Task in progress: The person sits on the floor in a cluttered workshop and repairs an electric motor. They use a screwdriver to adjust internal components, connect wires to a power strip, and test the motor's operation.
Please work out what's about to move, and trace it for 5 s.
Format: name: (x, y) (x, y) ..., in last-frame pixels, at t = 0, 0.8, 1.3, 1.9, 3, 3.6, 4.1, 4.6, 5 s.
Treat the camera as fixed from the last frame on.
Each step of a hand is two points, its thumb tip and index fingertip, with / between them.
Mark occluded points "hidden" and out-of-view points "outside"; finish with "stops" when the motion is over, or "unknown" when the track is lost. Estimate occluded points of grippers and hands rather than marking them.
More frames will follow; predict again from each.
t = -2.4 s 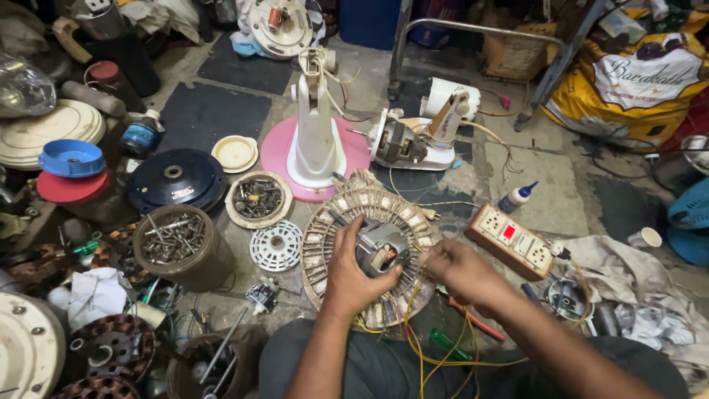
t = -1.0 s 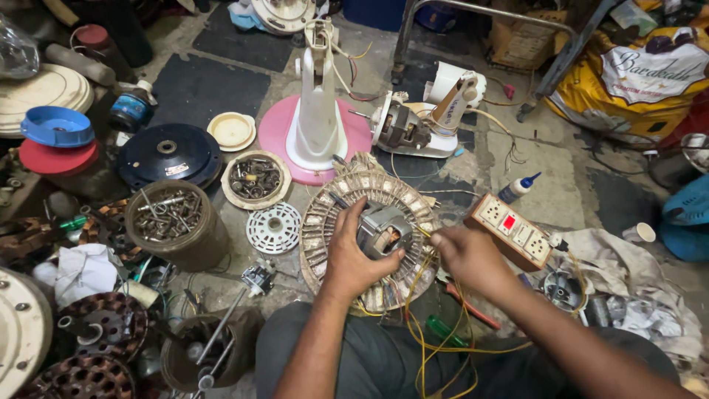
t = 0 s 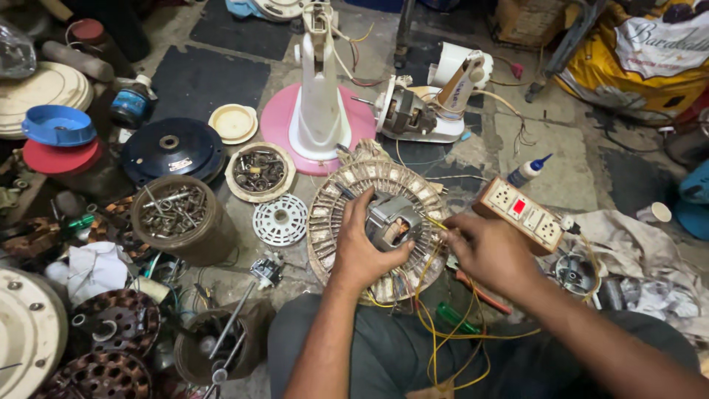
small yellow tester screwdriver: (439, 225) (437, 223) (444, 235) (438, 230) (453, 246) (439, 226) (450, 243) (450, 252) (452, 252)
right hand: (445, 236)/(448, 235) (443, 233)/(454, 234) (440, 231)/(439, 240) (442, 225)/(446, 229) (441, 228)/(443, 234) (443, 228)/(449, 226) (442, 229)/(428, 243) stops

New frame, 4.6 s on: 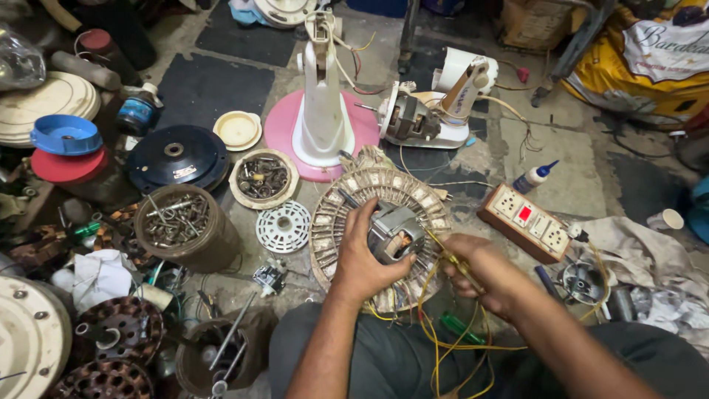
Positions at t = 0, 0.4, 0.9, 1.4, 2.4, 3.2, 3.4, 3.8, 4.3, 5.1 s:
grey metal fan motor: (394, 233) (394, 233) (393, 232) (394, 233) (394, 231) (410, 244) (403, 242) (399, 241) (413, 247) (411, 245)
small yellow tester screwdriver: (454, 260) (456, 260) (442, 239) (433, 230) (434, 233) (456, 268) stops
left hand: (412, 257)/(375, 196) (412, 257)/(375, 196) (411, 256)/(374, 197) (411, 255)/(375, 196) (409, 255)/(374, 198) (383, 244)/(351, 219) (349, 229)/(339, 217) (345, 218)/(345, 213) (430, 256)/(384, 229) (429, 262)/(381, 222)
right hand: (445, 242)/(434, 254) (445, 239)/(431, 252) (443, 244)/(450, 245) (443, 241)/(446, 234) (441, 236)/(426, 233) (438, 268)/(435, 267) (440, 274)/(444, 263) (442, 265)/(439, 269) (443, 267)/(437, 267) (438, 263)/(438, 272)

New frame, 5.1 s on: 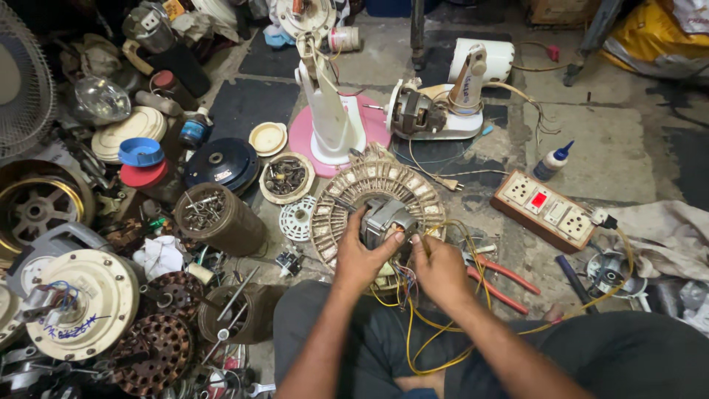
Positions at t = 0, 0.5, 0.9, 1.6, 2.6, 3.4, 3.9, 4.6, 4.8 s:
grey metal fan motor: (388, 223) (385, 223) (384, 222) (388, 227) (387, 224) (370, 218) (372, 214) stops
small yellow tester screwdriver: (425, 244) (425, 246) (424, 242) (422, 233) (428, 228) (506, 246) stops
long yellow screwdriver with green handle: (454, 308) (454, 308) (454, 308) (454, 308) (454, 308) (454, 308) (454, 308) (511, 280) (621, 282)
looped yellow wire: (435, 327) (435, 327) (435, 327) (435, 327) (435, 327) (435, 327) (435, 327) (435, 327) (488, 321)
left hand: (401, 236)/(363, 205) (400, 237)/(363, 206) (398, 238)/(360, 206) (407, 260)/(361, 206) (405, 257)/(361, 204) (384, 240)/(341, 201) (387, 237)/(345, 194) (400, 225)/(362, 185) (389, 223)/(364, 181)
right hand: (415, 238)/(418, 248) (413, 243)/(417, 249) (417, 256)/(415, 243) (421, 255)/(425, 243) (421, 249)/(423, 244) (481, 288)/(492, 273) (532, 274)/(539, 266) (488, 243)/(499, 226) (632, 225)/(648, 200)

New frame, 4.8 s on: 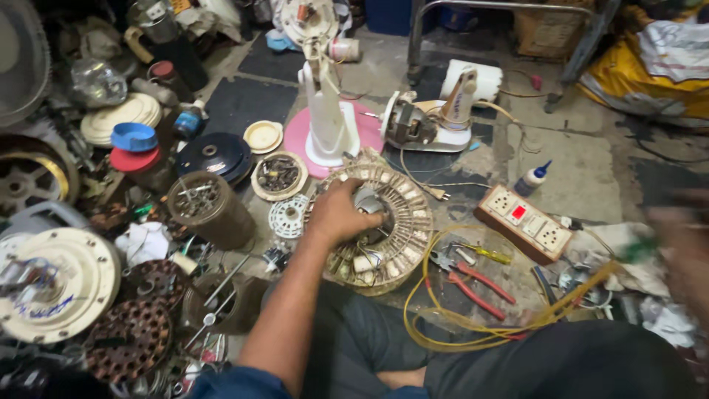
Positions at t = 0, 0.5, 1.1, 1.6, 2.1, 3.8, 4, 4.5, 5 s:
grey metal fan motor: (369, 207) (370, 209) (374, 207) (373, 207) (371, 204) (363, 207) (352, 215) (350, 210) (352, 208)
long yellow screwdriver with green handle: (593, 283) (561, 235) (494, 265) (489, 257) (478, 236) hidden (477, 256) (443, 286) (436, 279)
looped yellow wire: (471, 316) (453, 298) stops
left hand: (382, 219)/(361, 179) (388, 207)/(363, 183) (389, 204)/(362, 179) (388, 204)/(362, 180) (388, 203)/(361, 182) (386, 220)/(348, 172) (384, 236)/(330, 191) (371, 222)/(326, 186) (373, 219)/(329, 186)
right hand: (603, 230)/(618, 209) (580, 302)/(583, 269) (546, 311)/(544, 280) (541, 300)/(538, 269) (551, 294)/(521, 257) unknown

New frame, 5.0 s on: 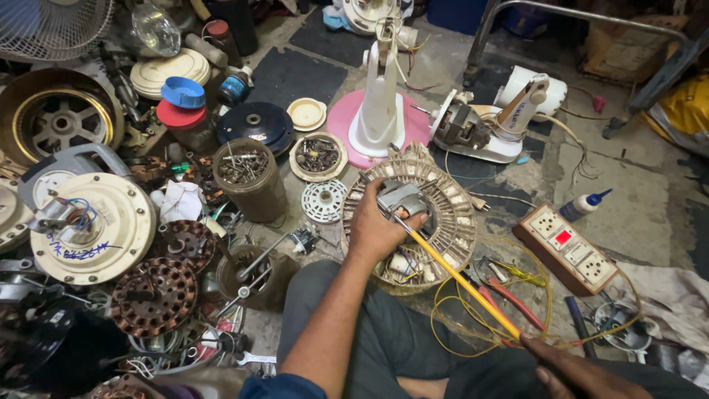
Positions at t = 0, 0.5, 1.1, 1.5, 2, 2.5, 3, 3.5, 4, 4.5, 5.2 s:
grey metal fan motor: (402, 204) (401, 198) (398, 190) (401, 200) (401, 203) (398, 204) (405, 206) (413, 206) (416, 198) (418, 203) (421, 203)
long yellow screwdriver with green handle: (473, 292) (492, 288) (522, 336) (508, 322) (503, 302) (503, 303) (510, 303) (524, 304) (507, 325) (554, 318) (511, 316)
left hand: (423, 219)/(381, 178) (425, 212)/(380, 175) (414, 191)/(383, 164) (387, 194)/(378, 173) (392, 201)/(378, 176) (390, 201)/(375, 177) (409, 213)/(383, 181) (433, 214)/(398, 179) (445, 197)/(398, 167) (443, 204)/(394, 167) (444, 206)/(391, 167)
right hand: (544, 369)/(538, 341) (560, 365)/(549, 333) outside/(574, 369) outside/(556, 366) (560, 393)/(555, 350) (560, 394)/(555, 352) outside/(552, 346) (582, 363)/(572, 340) (564, 390)/(565, 361) (614, 382)/(606, 356) (564, 380)/(562, 350)

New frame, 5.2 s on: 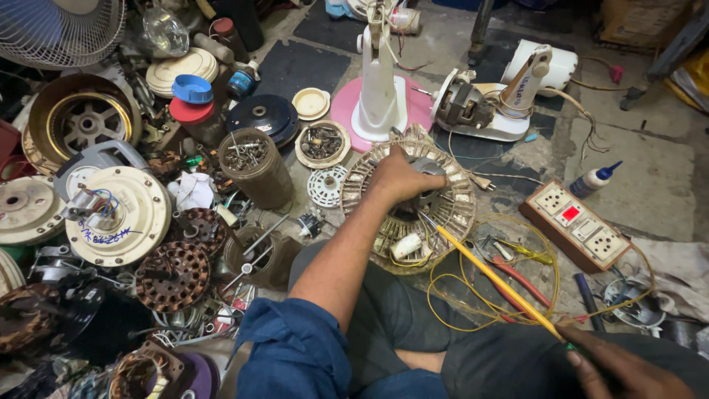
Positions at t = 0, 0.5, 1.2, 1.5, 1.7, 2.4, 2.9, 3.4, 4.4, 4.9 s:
grey metal fan motor: (421, 183) (420, 182) (421, 182) (423, 180) (423, 180) (424, 182) (424, 180) (428, 192) (420, 199) (427, 197)
long yellow screwdriver with green handle: (512, 293) (508, 292) (506, 294) (506, 300) (504, 301) (505, 275) (515, 283) (419, 371) stops
left hand: (443, 185)/(393, 150) (442, 184)/(395, 151) (444, 184)/(396, 152) (443, 184)/(397, 152) (443, 184)/(397, 151) (445, 184)/(395, 149) (447, 184)/(400, 151) (429, 178)/(394, 159) (384, 153)/(377, 166) (404, 183)/(393, 178)
right hand: (565, 354)/(564, 326) (565, 355)/(561, 325) (565, 355)/(564, 326) (558, 353)/(558, 326) (557, 354)/(558, 330) (591, 366)/(562, 313) (576, 330)/(568, 307) (528, 372)/(531, 350) (489, 247)/(498, 243) (456, 220)/(448, 236)

